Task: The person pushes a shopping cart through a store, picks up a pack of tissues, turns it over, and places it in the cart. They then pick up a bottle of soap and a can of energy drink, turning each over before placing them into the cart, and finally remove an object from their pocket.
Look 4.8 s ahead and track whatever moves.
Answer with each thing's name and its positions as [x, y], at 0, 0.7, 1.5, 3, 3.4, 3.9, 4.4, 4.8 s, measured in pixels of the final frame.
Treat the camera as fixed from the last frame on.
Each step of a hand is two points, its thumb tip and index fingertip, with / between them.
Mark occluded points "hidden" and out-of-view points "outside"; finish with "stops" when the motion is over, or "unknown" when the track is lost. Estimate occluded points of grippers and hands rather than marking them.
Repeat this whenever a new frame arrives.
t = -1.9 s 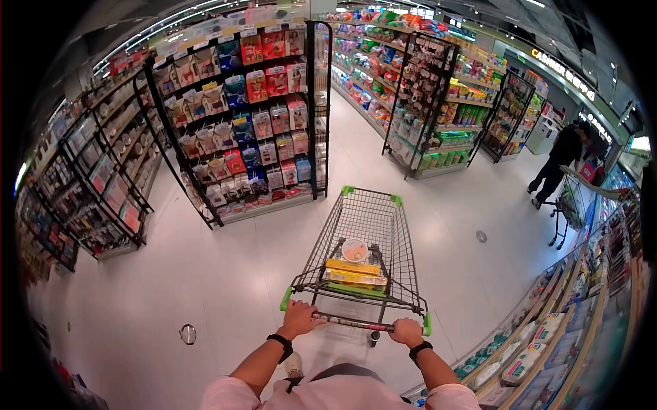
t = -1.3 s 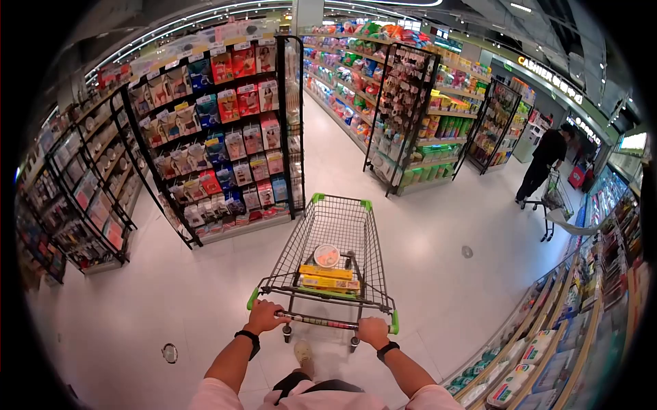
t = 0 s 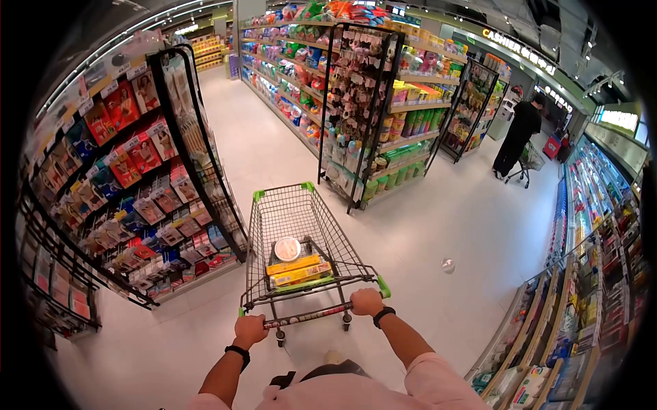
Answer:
wire shopping cart with green corners: [294, 251] [287, 184] [280, 139] [247, 102] [241, 95] [231, 90] [226, 87] [224, 83]
left hand: [267, 325]/[261, 324] [274, 247]/[271, 247] [272, 182]/[267, 184] [239, 124]/[237, 126] [233, 115]/[230, 117] [222, 107]/[221, 109] [217, 102]/[216, 104] [215, 96]/[214, 97]
right hand: [356, 306]/[359, 304] [349, 222]/[350, 223] [327, 163]/[329, 164] [277, 111]/[279, 112] [265, 102]/[267, 104] [252, 96]/[254, 97] [245, 93]/[247, 93] [241, 87]/[242, 89]

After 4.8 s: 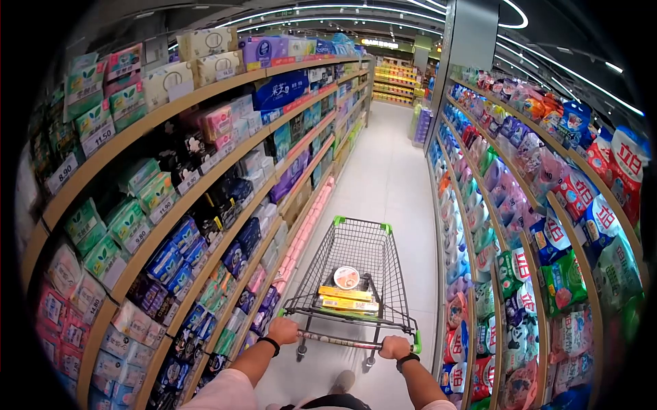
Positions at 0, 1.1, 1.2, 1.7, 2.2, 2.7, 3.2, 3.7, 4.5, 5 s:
wire shopping cart with green corners: [353, 281] [366, 191] [367, 187] [373, 170] [372, 156] [372, 144] [378, 138] [380, 132] [372, 121] [372, 121]
left hand: [295, 336]/[291, 333] [328, 221]/[324, 221] [331, 216]/[327, 216] [344, 195]/[342, 196] [349, 177]/[347, 178] [355, 160]/[354, 161] [364, 152]/[363, 152] [373, 143]/[370, 144] [329, 63]/[328, 59] [321, 46]/[314, 41]
right hand: [383, 350]/[388, 348] [390, 231]/[393, 232] [391, 224]/[394, 226] [399, 198]/[399, 200] [397, 179]/[399, 180] [397, 164]/[399, 166] [400, 157]/[402, 159] [394, 148]/[395, 150] [363, 111]/[359, 111] [342, 54]/[340, 53]

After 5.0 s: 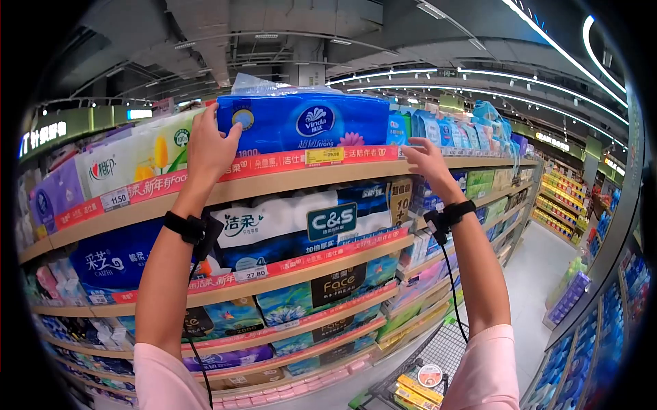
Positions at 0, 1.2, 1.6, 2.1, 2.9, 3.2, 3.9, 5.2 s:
blue Vinda tissue multipack: [304, 123] [301, 122] [304, 121] [304, 121] [304, 117] [303, 103] [309, 88] [336, 89]
left hand: [236, 124]/[216, 105] [231, 116]/[224, 110] [179, 121]/[177, 112] [242, 113]/[224, 93] [239, 98]/[233, 89] [240, 73]/[237, 64] [238, 55]/[222, 41] [166, 171]/[188, 127]
right hand: [403, 147]/[409, 141] [373, 119]/[383, 111] [369, 104]/[381, 84] [371, 98]/[389, 110] [369, 111]/[383, 107] [376, 100]/[389, 95] [393, 81]/[408, 78] [492, 152]/[477, 129]

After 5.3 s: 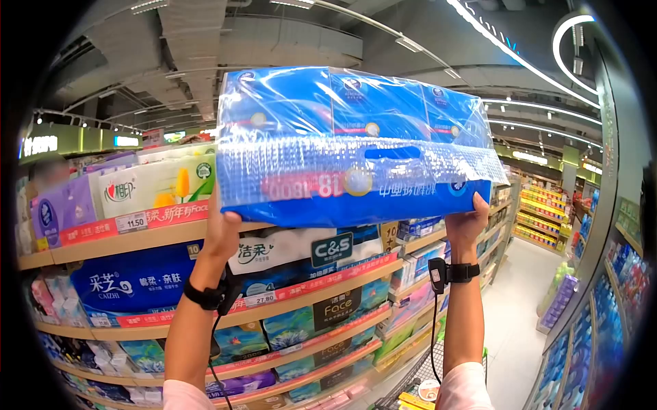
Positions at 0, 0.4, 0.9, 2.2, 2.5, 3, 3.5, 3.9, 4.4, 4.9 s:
blue Vinda tissue multipack: [354, 149] [395, 212] [468, 286] [515, 311] [516, 307] [497, 306] [518, 339] [507, 349] [478, 325] [472, 328]
left hand: [232, 214]/[236, 168] [296, 288]/[285, 215] [389, 255]/[396, 248] [440, 315]/[443, 310] [452, 332]/[459, 317] [435, 278]/[445, 274] [469, 339]/[476, 308] [463, 340]/[472, 311] [421, 309]/[433, 305] [384, 327]/[388, 317]
right hand: [478, 195]/[466, 175] [530, 260]/[519, 236] [549, 312]/[553, 287] [577, 326]/[591, 302] [567, 323]/[590, 284] [566, 315]/[557, 313] [525, 354]/[513, 350] [525, 359]/[514, 355] [537, 340]/[529, 342] [541, 357]/[527, 345]

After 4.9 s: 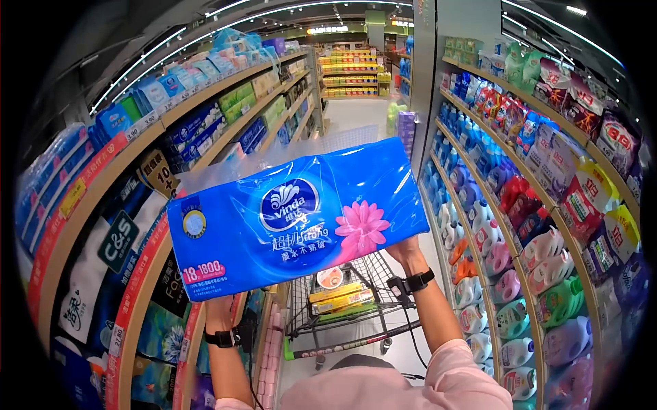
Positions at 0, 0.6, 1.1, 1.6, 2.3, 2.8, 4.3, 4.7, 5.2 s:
blue Vinda tissue multipack: [298, 217] [332, 217] [287, 255] [290, 278] [285, 273] [294, 266] [301, 270] [312, 242] [320, 215]
left hand: [217, 273]/[216, 258] [231, 266]/[248, 253] [249, 281]/[262, 273] [240, 279]/[251, 270] [213, 261]/[221, 253] [216, 245]/[216, 236] [211, 246]/[222, 239] [197, 239]/[219, 229] [195, 224]/[203, 211]
right hand: [405, 208]/[378, 201] [411, 233]/[410, 195] [374, 301]/[364, 233] [358, 292]/[354, 245] [370, 309]/[358, 286] [382, 319]/[374, 286] [388, 312]/[377, 279] [412, 238]/[389, 237] [447, 198]/[429, 195]

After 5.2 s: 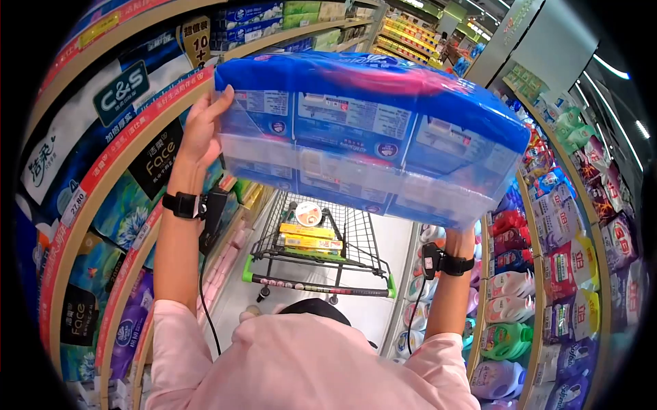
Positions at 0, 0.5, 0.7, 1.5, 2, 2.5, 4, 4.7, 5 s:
blue Vinda tissue multipack: [364, 138] [350, 130] [345, 136] [347, 150] [402, 150] hidden [343, 184] [342, 199] [339, 207]
left hand: [227, 90]/[240, 82] [229, 98]/[235, 74] [229, 119]/[237, 94] [221, 140]/[231, 123] [263, 180]/[273, 170] unknown
right hand: [475, 188]/[460, 176] [464, 179]/[445, 174] [455, 177]/[428, 173] [481, 180]/[450, 180] [503, 145]/[494, 132] unknown

